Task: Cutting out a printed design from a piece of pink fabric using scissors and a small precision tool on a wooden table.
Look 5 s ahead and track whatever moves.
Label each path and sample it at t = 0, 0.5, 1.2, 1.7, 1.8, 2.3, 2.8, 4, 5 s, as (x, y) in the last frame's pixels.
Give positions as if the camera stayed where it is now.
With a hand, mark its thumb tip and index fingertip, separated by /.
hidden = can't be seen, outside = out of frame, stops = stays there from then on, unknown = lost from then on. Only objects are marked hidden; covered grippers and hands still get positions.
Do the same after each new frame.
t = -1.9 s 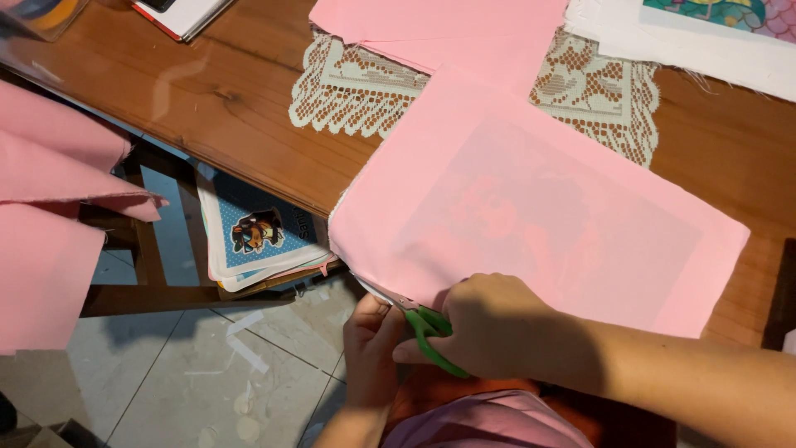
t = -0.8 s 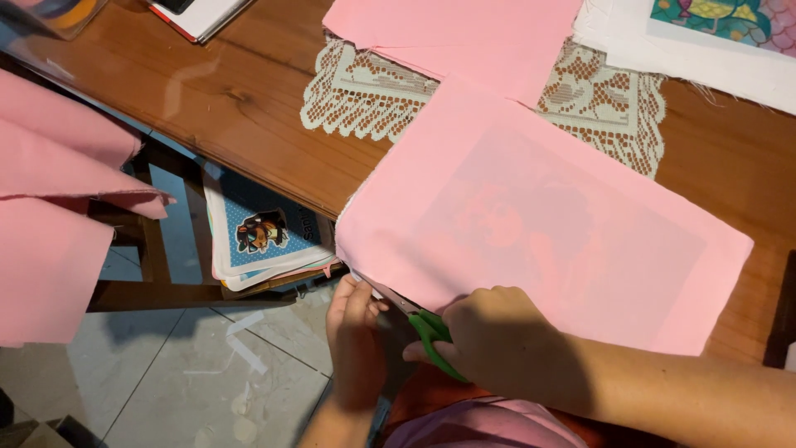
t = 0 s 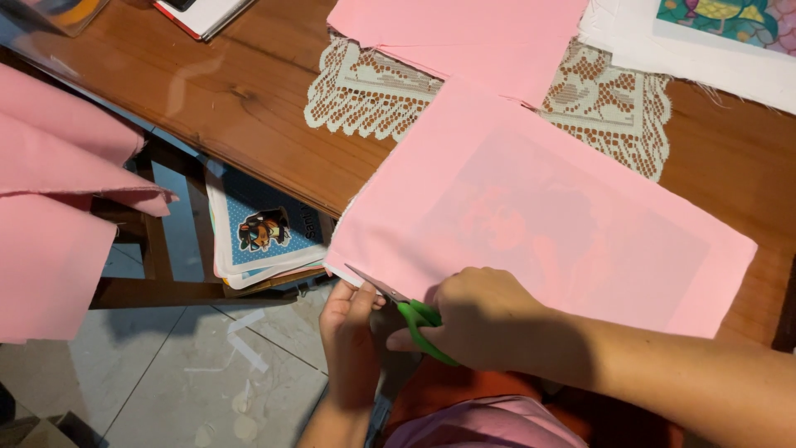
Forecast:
green-handled scissors: (407, 307) (397, 302) (391, 296) (385, 293) (375, 290) (383, 296) (378, 294) (372, 293) (534, 173)
pink fabric panel with faint print: (541, 233) (540, 232) (539, 234) (540, 236) (538, 236) (536, 236) (537, 236) (535, 239) (569, 222)
left hand: (373, 282)/(381, 279) (376, 285)/(383, 276) (377, 285)/(385, 269) (379, 286)/(385, 270) (384, 289)/(387, 267) (327, 274)/(333, 273) (331, 274)/(330, 282) (357, 290)/(357, 286) (344, 265)/(354, 261)
right hand: (393, 345)/(452, 335) (381, 343)/(442, 328) (380, 334)/(436, 316) (369, 329)/(431, 314) (363, 329)/(426, 310) (374, 331)/(427, 312) (367, 340)/(425, 318) (370, 341)/(424, 312) (529, 229)/(551, 169)

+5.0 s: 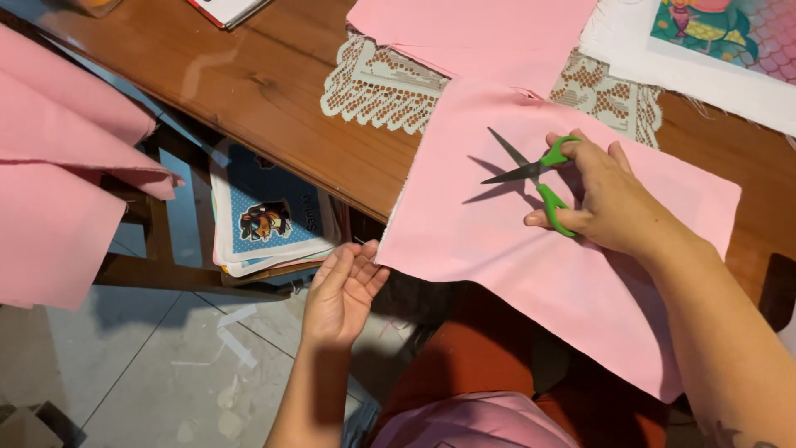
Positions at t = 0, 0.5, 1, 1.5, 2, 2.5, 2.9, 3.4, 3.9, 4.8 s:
green-handled scissors: (535, 171) (535, 172) (494, 276) (420, 308) (502, 249) (652, 140) (633, 104) (723, 95) (727, 102) (739, 98)
pink fabric panel with faint print: (566, 218) (568, 221) (573, 219) (570, 222) (575, 216) (550, 228) (542, 190) (552, 188) stops
left hand: (348, 252)/(358, 249) (387, 272)/(393, 271) (378, 285)/(381, 289) (374, 293)/(373, 303) (325, 260)/(317, 230) (443, 141)/(436, 114) (424, 72)/(428, 62) (402, 58)/(389, 52) outside outside
right hand: (528, 223)/(551, 168) (532, 223)/(554, 169) (486, 308)/(506, 299) (401, 337)/(464, 334) (506, 279)/(517, 261) (687, 167)/(672, 159) (661, 132)/(652, 121) (728, 119)/(769, 105) (728, 121)/(766, 112) (579, 346)/(589, 275)

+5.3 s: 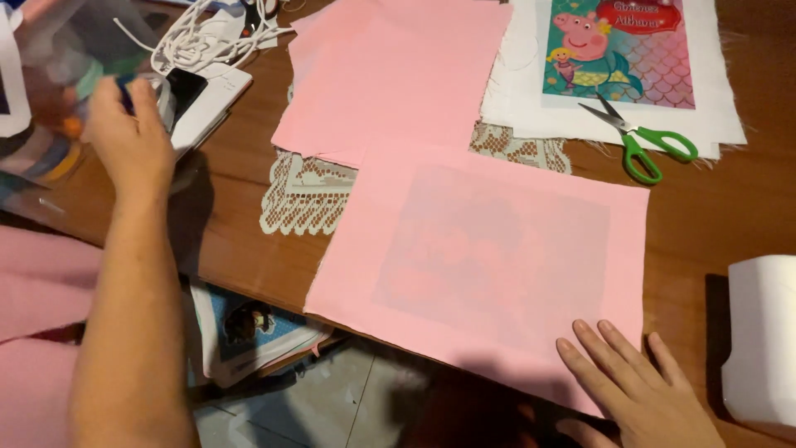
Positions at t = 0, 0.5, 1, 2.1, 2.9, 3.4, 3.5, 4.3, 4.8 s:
pink fabric panel with faint print: (488, 259) (488, 259) (505, 277) (510, 282) stops
blue lighter: (126, 92) (444, 373) (668, 436) (372, 367) (345, 353) (344, 350) (345, 350) (355, 354) (362, 358)
left hand: (136, 83)/(139, 96) (415, 354)/(430, 343) (369, 347)/(377, 308) (261, 258)/(274, 230) stops
right hand: (563, 422)/(564, 343) outside/(511, 372) (632, 428)/(640, 404) (361, 335)/(363, 374) (339, 328)/(336, 356) (346, 325)/(330, 346) (347, 325)/(331, 346) (358, 328)/(340, 349) (364, 330)/(345, 353)

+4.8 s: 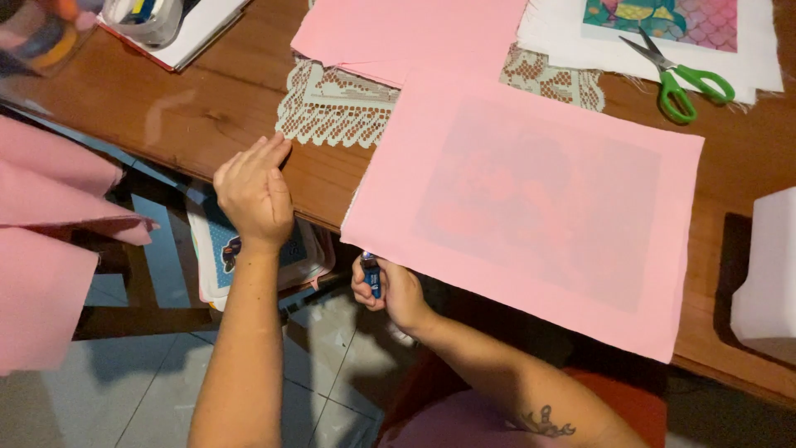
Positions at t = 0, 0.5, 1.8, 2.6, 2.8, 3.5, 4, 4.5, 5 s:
blue lighter: (372, 276) (377, 279) (394, 288) (395, 291) (398, 292) (411, 298) (420, 300) (426, 302) (439, 306)
right hand: (373, 253)/(353, 275) (380, 256)/(358, 277) (396, 266)/(375, 285) (398, 267)/(377, 286) (403, 268)/(381, 288) (416, 274)/(394, 294) (427, 278)/(403, 298) (433, 281)/(409, 300) (439, 289)/(429, 312)

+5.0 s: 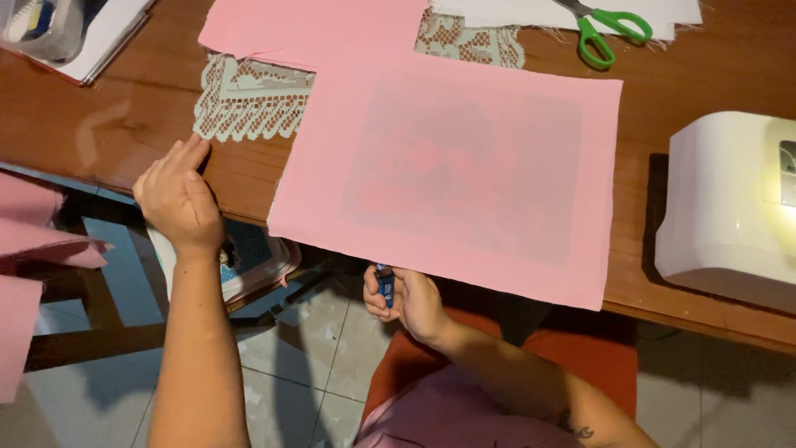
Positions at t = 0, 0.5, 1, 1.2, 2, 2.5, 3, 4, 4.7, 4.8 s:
blue lighter: (386, 285) (395, 288) (403, 291) (407, 292) (421, 296) (430, 299) (436, 300) (454, 303) (464, 306) (465, 306)
right hand: (384, 268)/(376, 292) (393, 271)/(385, 295) (402, 274)/(395, 297) (407, 275)/(399, 299) (420, 279)/(414, 303) (429, 281)/(422, 306) (436, 281)/(429, 307) (455, 288)/(446, 311) (465, 290)/(457, 314) (468, 292)/(459, 315)

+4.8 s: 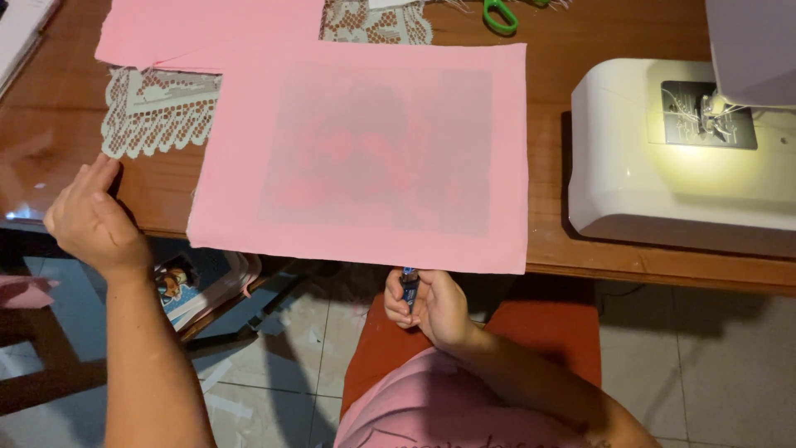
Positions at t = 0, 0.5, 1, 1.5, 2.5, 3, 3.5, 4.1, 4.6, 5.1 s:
blue lighter: (409, 287) (419, 289) (428, 290) (436, 290) (449, 290) (459, 291) (470, 289) (483, 289) (491, 290) (509, 289)
left hand: (93, 191)/(115, 161) (94, 191)/(114, 162) (93, 192)/(114, 163) (93, 191)/(113, 163) (91, 193)/(108, 163) (88, 193)/(108, 162) stops
right hand: (411, 273)/(403, 297) (421, 277)/(413, 300) (429, 276)/(421, 300) (438, 277)/(429, 301) (452, 280)/(441, 302) (463, 282)/(450, 302) (475, 281)/(460, 301) (490, 281)/(472, 301) (499, 283)/(481, 302) (519, 283)/(496, 302)

